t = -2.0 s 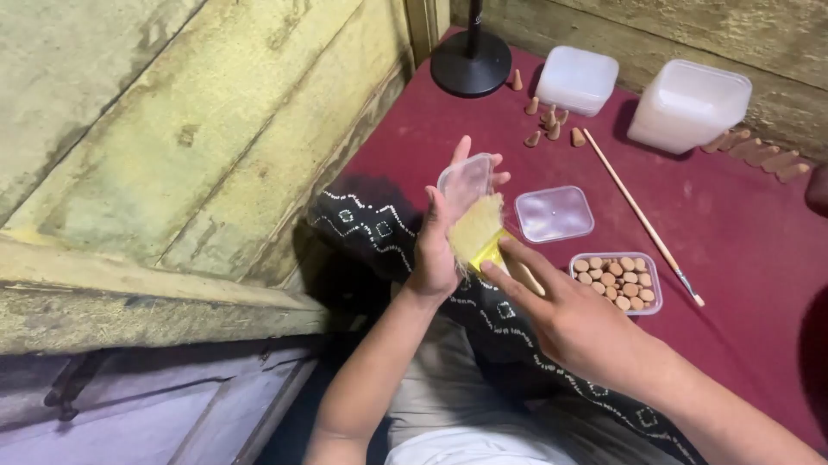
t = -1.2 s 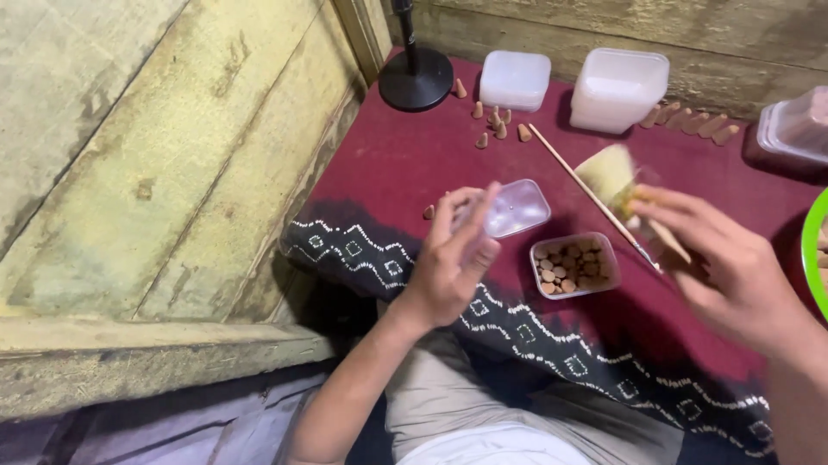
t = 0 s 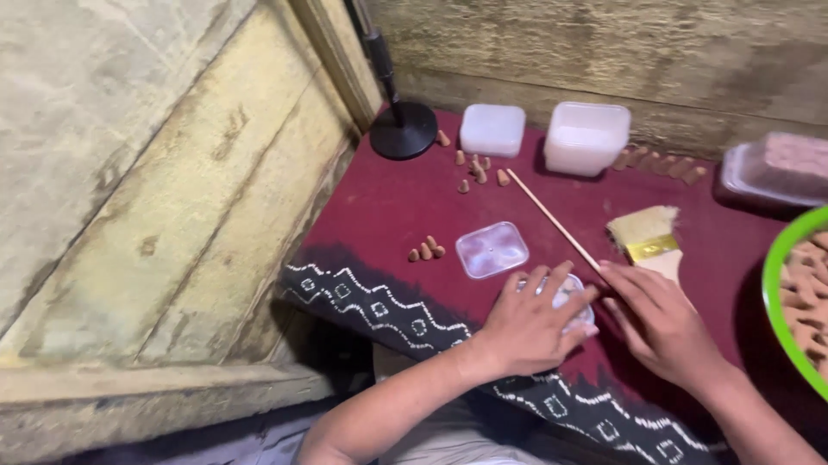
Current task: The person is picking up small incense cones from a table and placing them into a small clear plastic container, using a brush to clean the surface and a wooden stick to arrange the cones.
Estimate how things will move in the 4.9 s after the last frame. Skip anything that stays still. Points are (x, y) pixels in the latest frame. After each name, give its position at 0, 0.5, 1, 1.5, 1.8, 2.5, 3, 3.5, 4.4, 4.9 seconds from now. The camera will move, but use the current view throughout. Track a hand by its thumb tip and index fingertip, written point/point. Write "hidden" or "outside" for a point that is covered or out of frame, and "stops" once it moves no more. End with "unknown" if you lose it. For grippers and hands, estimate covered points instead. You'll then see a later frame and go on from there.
clear plastic lid: (563, 298) (544, 310) (787, 167) outside outside outside outside stops
clear container filled with incense cones: (563, 306) (537, 317) (774, 176) (824, 149) outside (821, 141) (826, 141) stops
empty clear plastic container: (589, 129) (589, 129) (589, 129) (589, 129) (589, 129) (589, 129) (589, 129) (589, 129) (593, 126) (612, 107)
left hand: (592, 327)/(596, 287) (479, 294)/(477, 279) (500, 305)/(492, 287) (501, 307)/(495, 290) (501, 306)/(497, 294) (500, 307)/(496, 296) (501, 305)/(497, 294) (499, 306)/(496, 295) (582, 163)/(592, 85) (596, 140)/(628, 74)
right hand: (610, 306)/(602, 271) (552, 327)/(533, 294) (798, 213)/(785, 118) outside/(823, 124) (780, 181)/outside (762, 164)/outside (761, 168)/outside (668, 308)/(678, 256) (645, 306)/(640, 286) (642, 306)/(638, 287)

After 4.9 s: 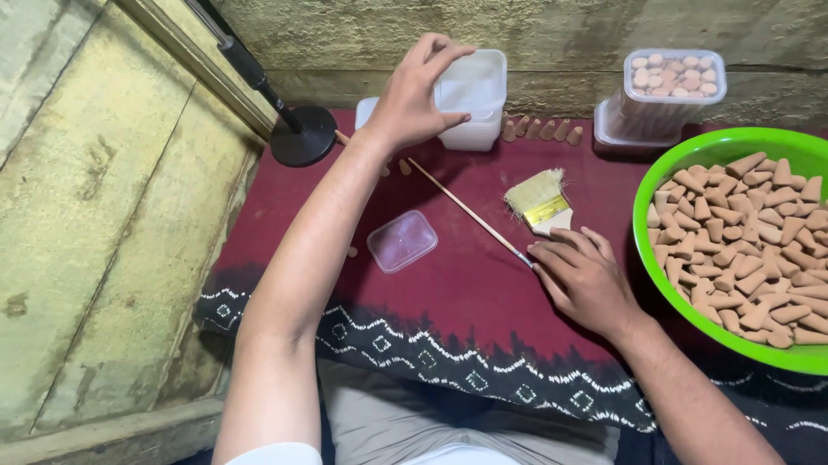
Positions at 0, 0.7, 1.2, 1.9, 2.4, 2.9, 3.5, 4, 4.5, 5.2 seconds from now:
long thin wooden brush: (474, 216) (495, 229) (479, 218) (621, 183) (618, 275) (621, 290) (613, 311) (554, 327) (495, 312) (501, 321)
empty clear plastic container: (470, 84) (382, 223) (313, 371) (358, 269) (370, 274) (378, 281) (380, 275) (376, 277) (382, 283) (381, 274)
left hand: (466, 118)/(474, 51) (395, 250)/(352, 200) (329, 400)/(269, 376) (318, 264)/(341, 257) (327, 265)/(345, 233) (339, 267)/(359, 239) (335, 265)/(363, 241) (328, 263)/(365, 250) (338, 260)/(371, 239) (341, 248)/(367, 236)
right hand: (537, 268)/(530, 251) (569, 258)/(551, 242) (561, 257)/(552, 244) (577, 279)/(563, 250) (535, 355)/(535, 344) (548, 297)/(531, 316) (514, 319)/(523, 317) (443, 304)/(428, 297) (424, 287)/(410, 279) (437, 290)/(432, 298)

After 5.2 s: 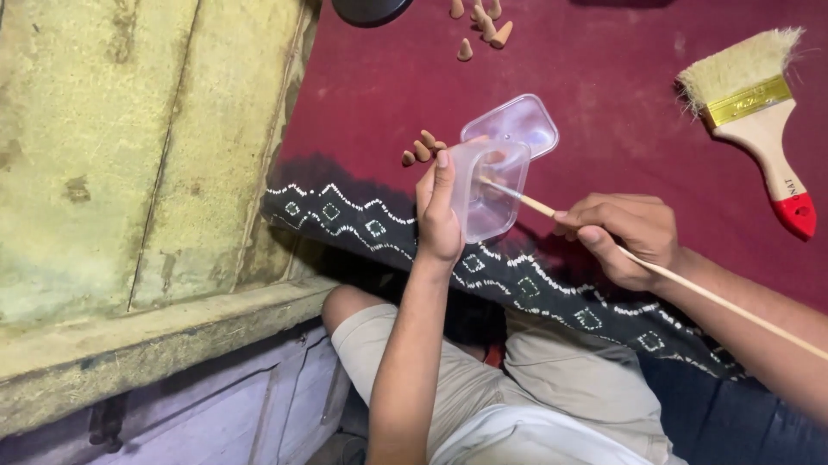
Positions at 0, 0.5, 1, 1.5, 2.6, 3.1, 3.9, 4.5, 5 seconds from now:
long thin wooden brush: (653, 267) (646, 269) (635, 255) (638, 254) (657, 273) (660, 274) (661, 268) (622, 268) (629, 248)
empty clear plastic container: (489, 189) (490, 191) (492, 192) (499, 195) (504, 203) (498, 196) (491, 181) (483, 177) (465, 165)
left hand: (441, 151)/(475, 135) (446, 154)/(484, 140) (444, 152)/(490, 139) (452, 154)/(502, 142) (456, 157)/(506, 139) (453, 160)/(499, 138) (447, 168)/(488, 127) (447, 164)/(475, 122) (441, 173)/(453, 125)
right hand: (578, 222)/(561, 228) (577, 242)/(567, 223) (572, 229)/(565, 205) (568, 229)/(560, 205) (591, 263)/(554, 257) (608, 268)/(548, 246) (578, 222)/(562, 231) (550, 222)/(547, 225) (559, 201)/(545, 192)

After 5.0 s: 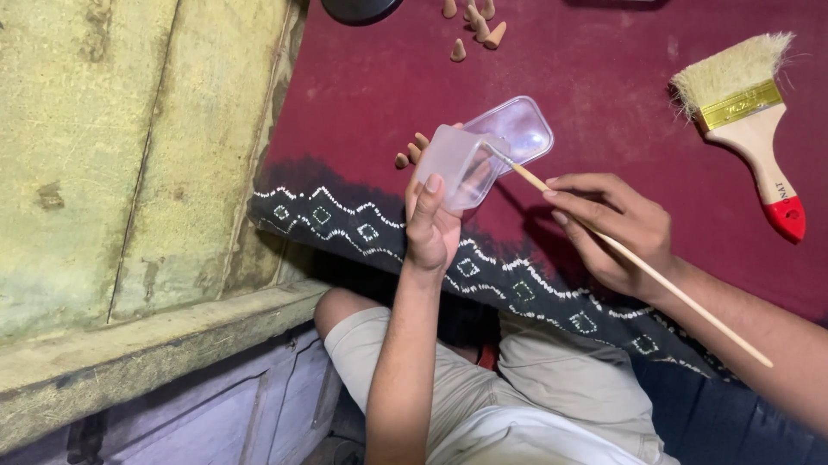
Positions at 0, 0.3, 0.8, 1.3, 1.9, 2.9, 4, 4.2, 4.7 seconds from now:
long thin wooden brush: (626, 253) (633, 257) (629, 251) (650, 250) (657, 235) (659, 251) (672, 242) (664, 268) (671, 266)
empty clear plastic container: (459, 168) (468, 172) (466, 172) (466, 172) (479, 184) (485, 184) (490, 194) stops
left hand: (435, 177)/(446, 127) (440, 182)/(467, 131) (445, 180)/(466, 127) (438, 183)/(465, 126) (446, 186)/(492, 150) (455, 189)/(499, 145) (468, 199)/(508, 159) (465, 198)/(510, 163) (470, 202)/(511, 166)
right hand: (556, 205)/(541, 196) (553, 219)/(538, 210) (554, 210)/(541, 201) (565, 218)/(553, 208) (565, 222)/(558, 216) (565, 224)/(552, 223) (598, 204)/(573, 216) (580, 232)/(566, 244) (593, 230)/(570, 231)

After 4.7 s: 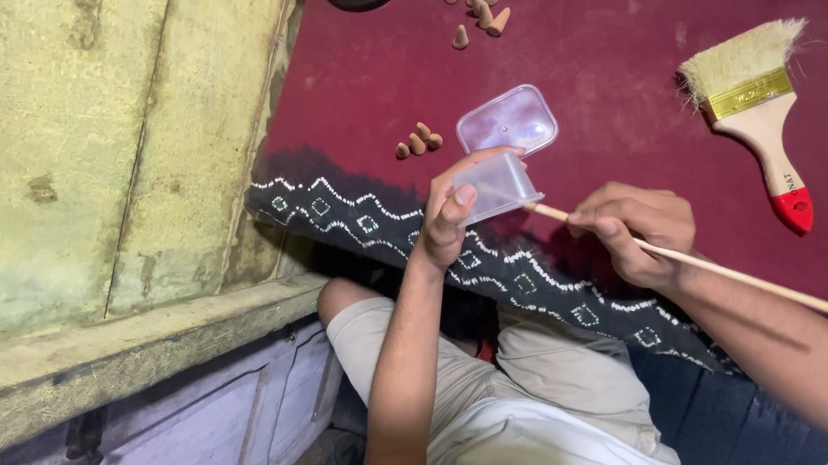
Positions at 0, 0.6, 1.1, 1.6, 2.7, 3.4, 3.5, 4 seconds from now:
long thin wooden brush: (679, 257) (670, 249) (666, 240) (678, 214) (666, 240) (682, 240) (683, 238) (694, 237)
left hand: (475, 193)/(516, 156) (472, 190)/(513, 146) (478, 187)/(520, 149) (477, 190)/(517, 149) (476, 181)/(509, 132) (479, 189)/(517, 143) stops
right hand: (600, 221)/(576, 222) (607, 225)/(579, 230) (578, 222)/(554, 213) (624, 186)/(591, 201) (593, 215)/(570, 209) (592, 199)/(567, 211) (600, 199)/(573, 224) (626, 200)/(589, 206)

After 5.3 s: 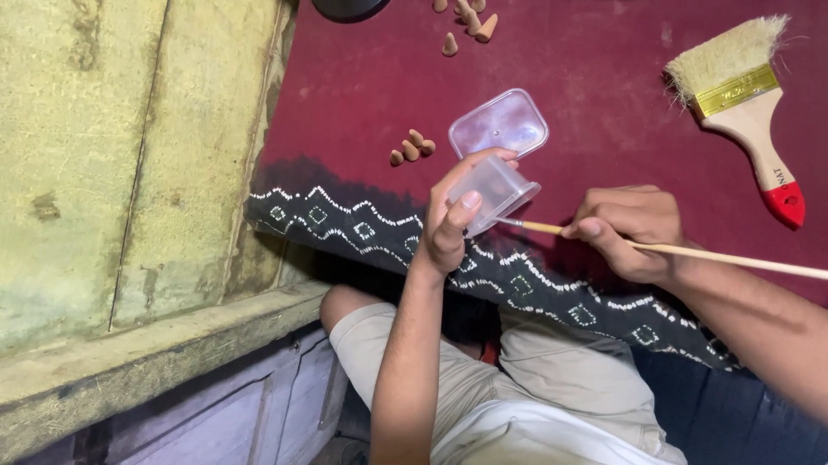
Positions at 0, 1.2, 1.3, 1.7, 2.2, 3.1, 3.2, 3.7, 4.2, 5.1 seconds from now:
long thin wooden brush: (673, 249) (632, 274) (647, 277) (660, 260) (676, 262) (676, 265) (675, 263) (655, 287) (672, 264) (664, 280)
empty clear plastic container: (492, 194) (484, 192) (481, 191) (489, 204) (497, 211) (507, 205) (503, 206) (495, 213) (488, 211) (486, 197)
left hand: (476, 194)/(511, 159) (446, 167)/(494, 179) (440, 167)/(492, 174) (442, 170)/(508, 174) (446, 173)/(510, 183) (471, 186)/(514, 159) (467, 185)/(512, 166) (469, 209)/(518, 172) (469, 199)/(511, 170) (462, 177)/(495, 149)
right hand: (583, 225)/(572, 236) (541, 231)/(537, 211) (543, 238)/(538, 221) (561, 228)/(551, 215) (583, 228)/(569, 219) (566, 257)/(545, 245) (581, 245)/(563, 238) (549, 265)/(521, 251) (583, 228)/(569, 221) (556, 221)/(535, 219)

